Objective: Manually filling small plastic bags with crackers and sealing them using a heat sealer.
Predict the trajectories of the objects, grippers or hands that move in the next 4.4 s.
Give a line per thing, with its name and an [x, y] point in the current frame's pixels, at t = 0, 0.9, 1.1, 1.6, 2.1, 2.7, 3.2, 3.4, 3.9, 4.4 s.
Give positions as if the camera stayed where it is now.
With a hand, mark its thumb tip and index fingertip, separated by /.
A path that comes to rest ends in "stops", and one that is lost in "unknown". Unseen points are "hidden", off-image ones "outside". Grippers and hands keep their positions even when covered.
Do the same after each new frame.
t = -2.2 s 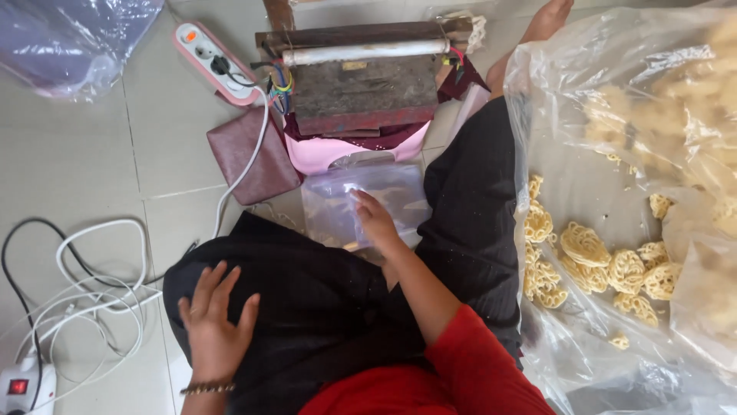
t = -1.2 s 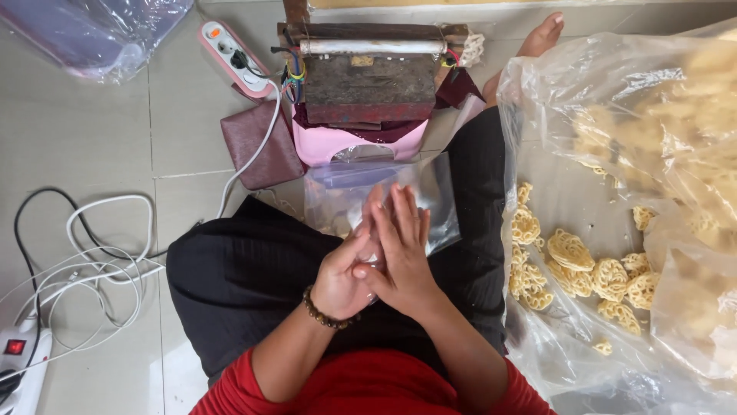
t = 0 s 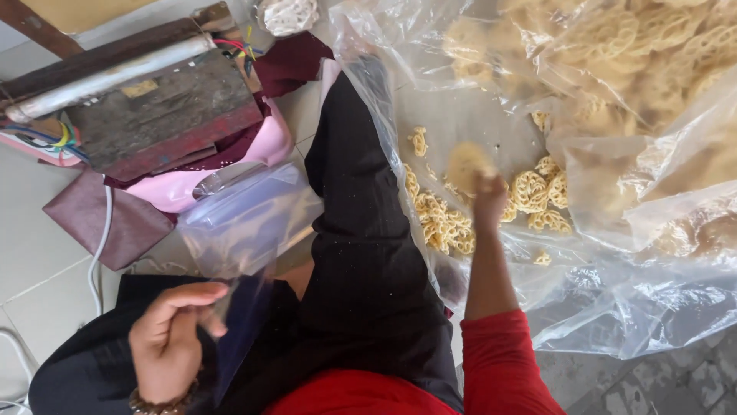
small clear plastic bag: [244, 323] [221, 309] [227, 304] [235, 325] [209, 343] [215, 381] [238, 398] [227, 411] [227, 404] [237, 402]
round yellow lattice crackers: [470, 168] [443, 144] [450, 125] [236, 292] [206, 324] [220, 364] [244, 399] [239, 411] [236, 406] [243, 401]
left hand: [192, 304]/[210, 305] [165, 323]/[182, 310] [179, 313]/[192, 298] [219, 318]/[222, 292] [191, 345]/[193, 305] [201, 395]/[161, 307] outside/[255, 366] [194, 378]/[187, 333] [109, 347]/[88, 337] [107, 348]/[86, 334]
right hand: [484, 176]/[480, 178] [459, 137]/[463, 151] [466, 140]/[464, 143] [247, 311]/[250, 291] [244, 341]/[215, 360] [255, 354]/[251, 357] [242, 402]/[242, 388] [254, 390]/[253, 385] [263, 388]/[254, 389] [274, 385]/[261, 383]

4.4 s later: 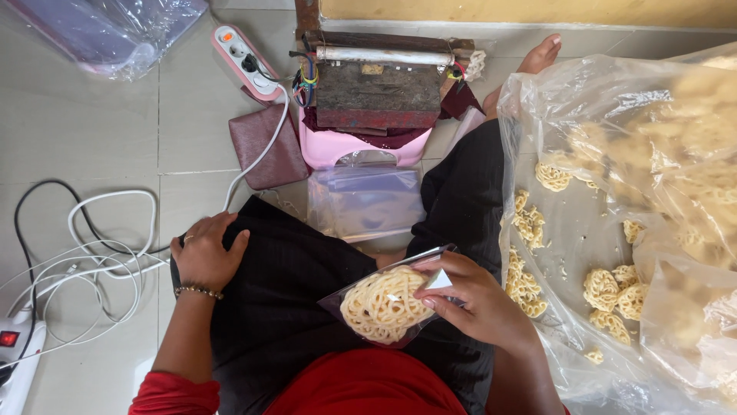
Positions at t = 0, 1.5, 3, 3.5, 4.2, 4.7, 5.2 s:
small clear plastic bag: [388, 300] [404, 292] [403, 262] [397, 245] [394, 119] [389, 110] [382, 123]
round yellow lattice crackers: [386, 304] [403, 297] [400, 268] [389, 251] [393, 129] [387, 120] [373, 131]
left hand: [244, 234]/[234, 217] [209, 214]/[184, 186] [374, 233]/[380, 227] [348, 219]/[358, 213] [358, 82]/[357, 88] [350, 63]/[350, 66] [356, 95]/[357, 98]
right hand: [425, 299]/[412, 295] [443, 297]/[432, 296] [461, 253]/[462, 242] [463, 237]/[459, 237] [445, 83]/[442, 80] [431, 64]/[431, 69] [420, 88]/[426, 76]

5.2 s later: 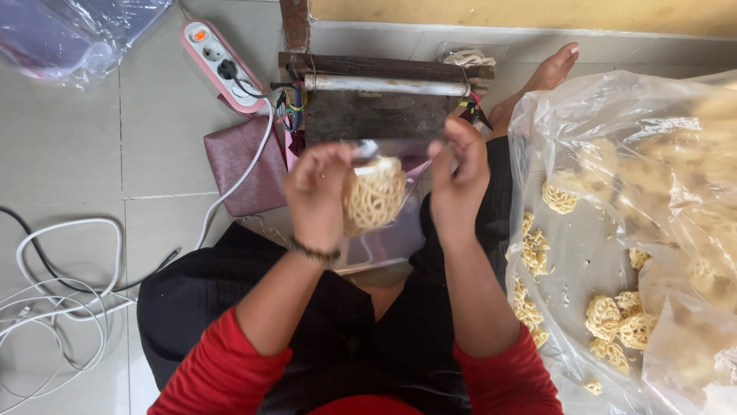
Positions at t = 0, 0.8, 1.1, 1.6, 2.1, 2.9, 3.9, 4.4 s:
small clear plastic bag: [383, 184] [268, 367] [240, 393] [114, 61] hidden hidden hidden hidden
round yellow lattice crackers: [373, 194] [268, 378] [245, 401] [111, 61] hidden hidden hidden hidden
large clear plastic sack of crackers: [636, 236] [636, 236] [636, 236] [636, 236] [636, 236] [636, 236] [681, 300] [663, 296]
left hand: [353, 152]/[354, 154] [168, 356]/[175, 357] [211, 383]/[202, 367] [131, 366]/[131, 330] [352, 259]/[346, 228] [344, 264]/[336, 225] [332, 250]/[315, 217] [311, 251]/[294, 216]
right hand: [431, 145]/[438, 128] [370, 332]/[359, 305] outside/[265, 373] [268, 213]/[265, 156] [535, 308]/[537, 295] [505, 279]/[500, 258] [717, 340]/[714, 326] outside

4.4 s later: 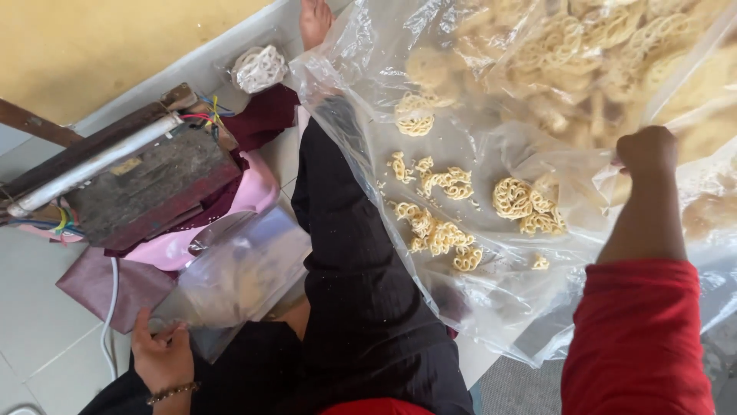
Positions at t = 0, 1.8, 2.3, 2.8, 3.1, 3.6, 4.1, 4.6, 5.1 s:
small clear plastic bag: [213, 294] [224, 292] [209, 293] [210, 293] [209, 291] [215, 293] [213, 301] [206, 318] [220, 371]
large clear plastic sack of crackers: [553, 150] hidden [575, 167] [537, 119] [550, 153] [545, 172] [565, 191] [550, 188] [550, 188]
left hand: [181, 326]/[144, 308] [170, 328]/[148, 310] [162, 324]/[140, 307] [163, 326]/[143, 309] [167, 324]/[147, 306] [178, 324]/[154, 307] [181, 327]/[155, 310] [189, 332]/[158, 311] [186, 340]/[192, 329]

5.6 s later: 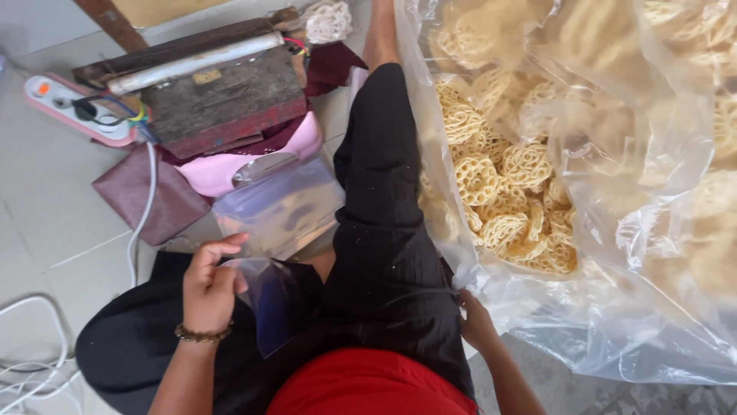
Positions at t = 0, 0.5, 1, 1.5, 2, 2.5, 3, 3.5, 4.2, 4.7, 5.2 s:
small clear plastic bag: [267, 300] [265, 309] [290, 286] [294, 290] [303, 271] [294, 308] [279, 299] [294, 316] [274, 354] [265, 347] [266, 332]
round yellow lattice crackers: [526, 165] [526, 165] [526, 165] [530, 166] [343, 258] [317, 304] [302, 273] [309, 294] [295, 355] [287, 352] [289, 329]
left hand: [227, 270]/[234, 256] [234, 278]/[252, 268] [237, 267]/[251, 275] [245, 277]/[265, 282] [285, 265]/[287, 233] [290, 295]/[301, 270] [279, 300]/[279, 255] [292, 324]/[292, 292] [274, 320]/[290, 287] [259, 347]/[275, 302] [250, 338]/[256, 297]
right hand: [456, 314]/[455, 294] [448, 290]/[444, 268] [496, 210]/[493, 203] [475, 183]/[485, 159] [352, 275]/[368, 251] [330, 307]/[310, 312] [292, 289]/[276, 263] [316, 257]/[311, 239] [298, 312]/[295, 315] [316, 281]/[324, 273] [309, 266]/[299, 266]

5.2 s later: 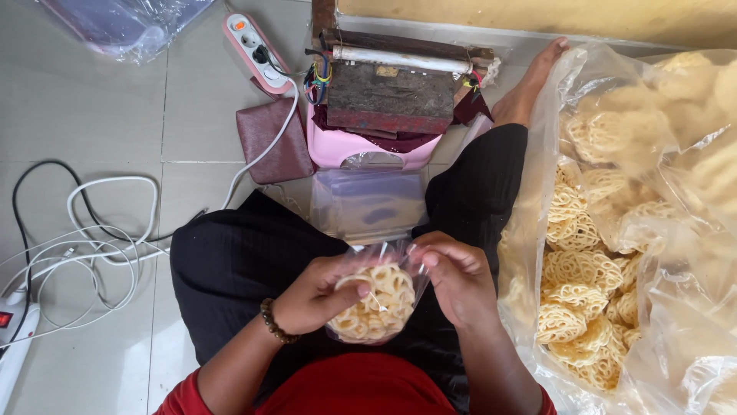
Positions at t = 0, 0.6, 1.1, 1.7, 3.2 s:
small clear plastic bag: [374, 293] [371, 272] [388, 223] [407, 115] [309, 235]
round yellow lattice crackers: [372, 302] [366, 281] [382, 232] [405, 121] [305, 244]
left hand: [367, 290]/[384, 259] [342, 245]/[353, 236] [340, 196]/[356, 184] [370, 86]/[374, 95] [244, 206]/[251, 210]
right hand: [430, 255]/[417, 252] [441, 251]/[419, 247] [448, 214]/[446, 212] [458, 89]/[457, 86] [388, 210]/[373, 204]

